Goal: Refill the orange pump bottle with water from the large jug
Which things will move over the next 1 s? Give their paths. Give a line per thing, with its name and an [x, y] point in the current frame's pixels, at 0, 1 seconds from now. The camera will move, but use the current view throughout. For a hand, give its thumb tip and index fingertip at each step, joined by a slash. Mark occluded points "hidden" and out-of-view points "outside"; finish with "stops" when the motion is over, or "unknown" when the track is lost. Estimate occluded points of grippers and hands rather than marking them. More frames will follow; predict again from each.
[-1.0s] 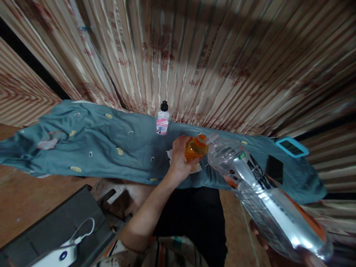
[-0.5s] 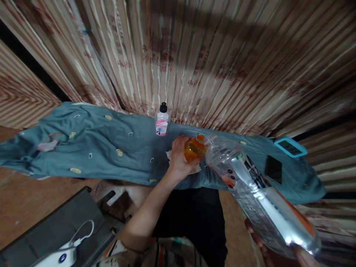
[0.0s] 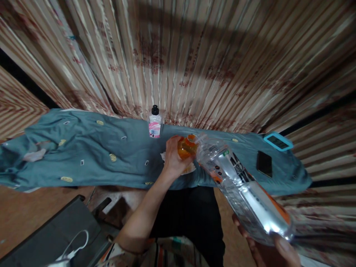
right hand: [272, 230]/[257, 205] [264, 238]/[249, 207]

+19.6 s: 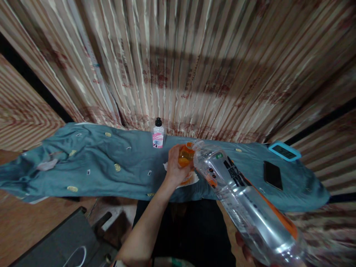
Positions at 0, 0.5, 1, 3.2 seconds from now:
large clear water jug with silver and orange label: hidden hidden [243, 191] [234, 184]
left hand: [192, 162]/[185, 147] [192, 162]/[185, 148] [194, 163]/[186, 148] [194, 169]/[182, 146]

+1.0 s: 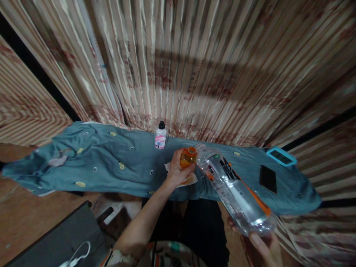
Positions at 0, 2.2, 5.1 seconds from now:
large clear water jug with silver and orange label: [236, 193] [229, 186] hidden
right hand: [246, 221]/[246, 214] [260, 209]/[243, 198] unknown

